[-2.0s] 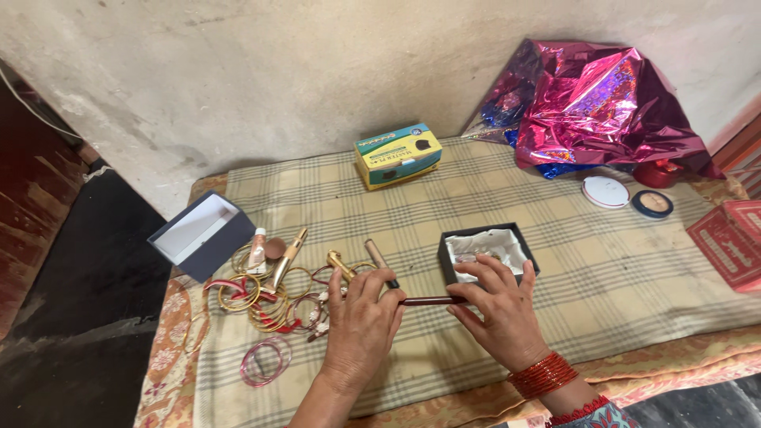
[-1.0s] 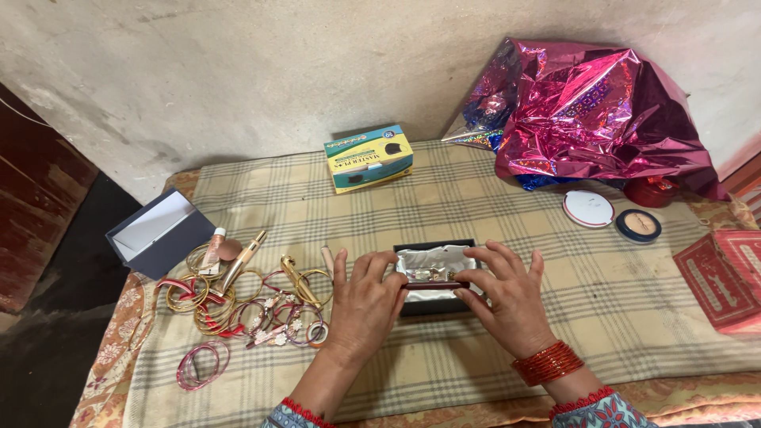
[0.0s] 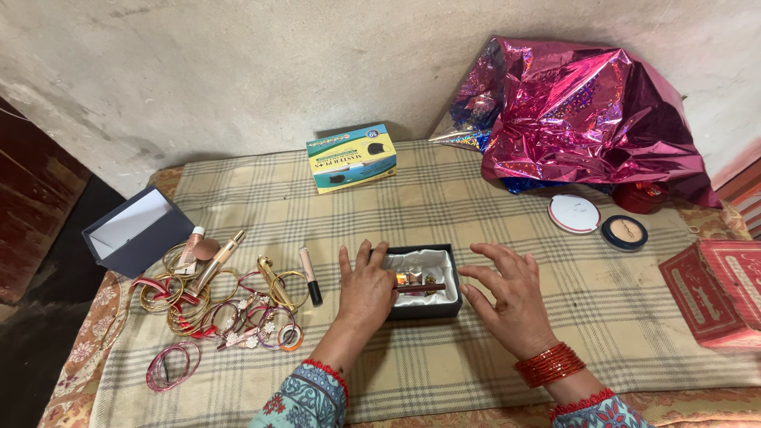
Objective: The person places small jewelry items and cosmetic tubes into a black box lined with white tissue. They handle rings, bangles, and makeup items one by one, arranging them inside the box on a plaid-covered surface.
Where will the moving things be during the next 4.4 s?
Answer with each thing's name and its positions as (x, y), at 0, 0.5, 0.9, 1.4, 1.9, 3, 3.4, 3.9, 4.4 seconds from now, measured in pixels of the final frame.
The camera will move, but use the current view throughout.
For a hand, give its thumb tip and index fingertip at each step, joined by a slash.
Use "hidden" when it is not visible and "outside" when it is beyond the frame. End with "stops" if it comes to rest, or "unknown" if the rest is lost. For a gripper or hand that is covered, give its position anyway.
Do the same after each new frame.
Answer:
left hand: (391, 295)/(387, 288) (393, 304)/(393, 294) (385, 300)/(388, 293) (386, 299)/(390, 298) (391, 299)/(394, 280) (290, 301)/(248, 251) (239, 317)/(195, 266) (183, 333)/(137, 278) (142, 336)/(106, 289)
right hand: (463, 289)/(463, 273) (461, 291)/(461, 273) (462, 293)/(462, 275) (461, 293)/(461, 275) (460, 296)/(458, 271) (421, 302)/(428, 250) (379, 314)/(384, 260) (328, 323)/(335, 270) (294, 332)/(300, 277)

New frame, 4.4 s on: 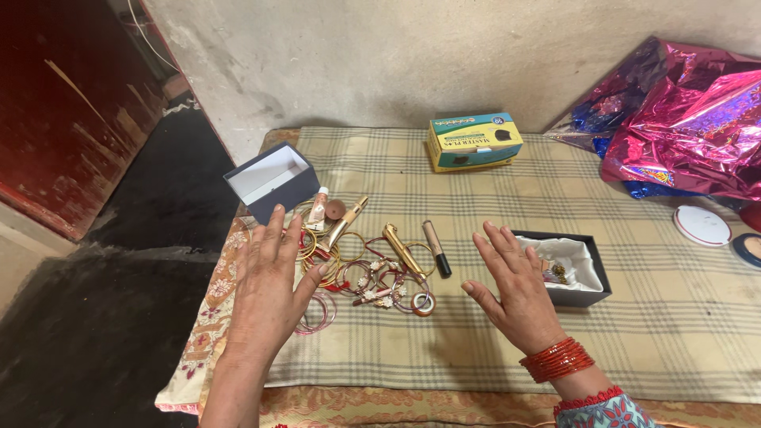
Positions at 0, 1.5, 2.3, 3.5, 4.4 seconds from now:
slim pale pink lipstick tube: (373, 296) (373, 296) (373, 296) (373, 296) (407, 270)
left hand: (324, 268)/(296, 217) (335, 301)/(328, 251) (357, 310)/(352, 295) (349, 291)/(345, 287) (384, 273)/(378, 271)
right hand: (464, 286)/(478, 234) (424, 308)/(437, 260) (424, 320)/(435, 273) (427, 314)/(438, 273) (427, 292)/(413, 285)

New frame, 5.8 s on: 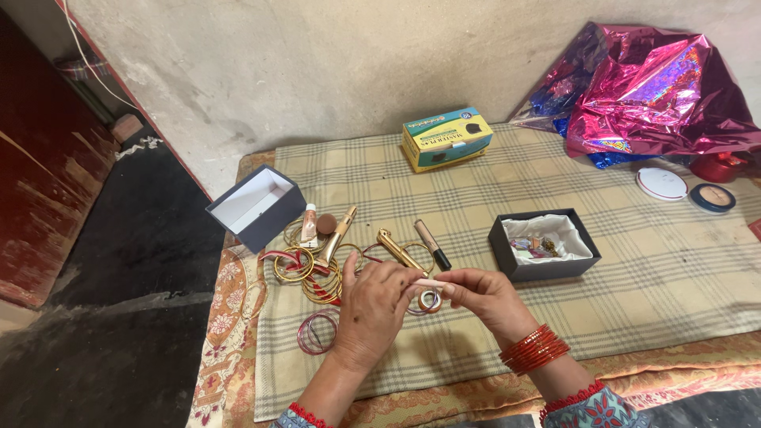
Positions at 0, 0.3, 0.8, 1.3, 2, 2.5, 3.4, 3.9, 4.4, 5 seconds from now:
slim pale pink lipstick tube: (428, 284) (429, 284) (428, 285) (458, 275) (472, 266) (450, 272) (428, 282) (428, 287) (434, 287) (471, 276)
left hand: (420, 288)/(418, 275) (417, 287)/(416, 277) (417, 286)/(413, 278) (388, 272)/(392, 269) (392, 270)/(408, 266) (405, 281)/(409, 274) (412, 288)/(409, 281) (415, 292)/(413, 286) (422, 291)/(417, 287) (458, 287)/(453, 274)
right hand: (449, 288)/(438, 279) (445, 290)/(441, 281) (445, 290)/(442, 285) (461, 281)/(452, 272) (482, 263)/(465, 270) (456, 281)/(445, 275) (450, 289)/(450, 278) (449, 293)/(450, 283) (454, 295)/(453, 284) (487, 282)/(491, 271)

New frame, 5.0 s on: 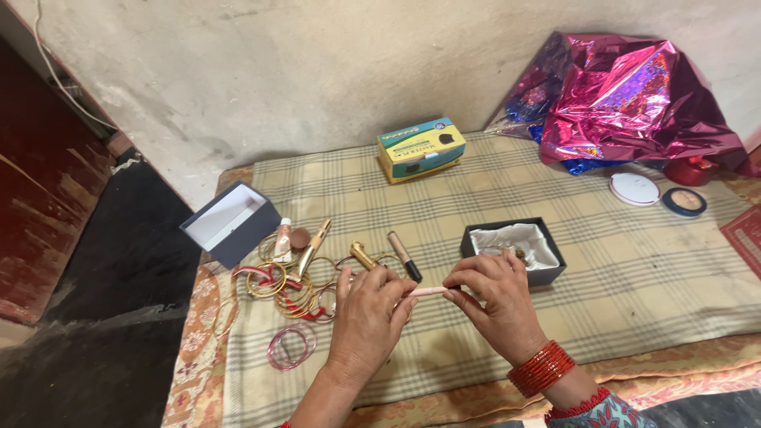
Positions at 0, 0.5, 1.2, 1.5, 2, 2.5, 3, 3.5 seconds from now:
slim pale pink lipstick tube: (429, 290) (480, 273) (528, 260) (543, 255) (510, 250) (500, 260) stops
left hand: (416, 302)/(413, 288) (466, 284)/(460, 271) (515, 266)/(508, 258) (533, 260)/(526, 254) (497, 255)/(491, 252) (482, 255)/(477, 259) (478, 259)/(479, 263) (487, 253)/(486, 238)
right hand: (447, 296)/(451, 285) (494, 280)/(496, 272) (537, 267)/(539, 259) (551, 263)/(553, 256) (570, 253)/(569, 219) (574, 253)/(571, 222) (573, 255)/(571, 224) (583, 245)/(578, 218)

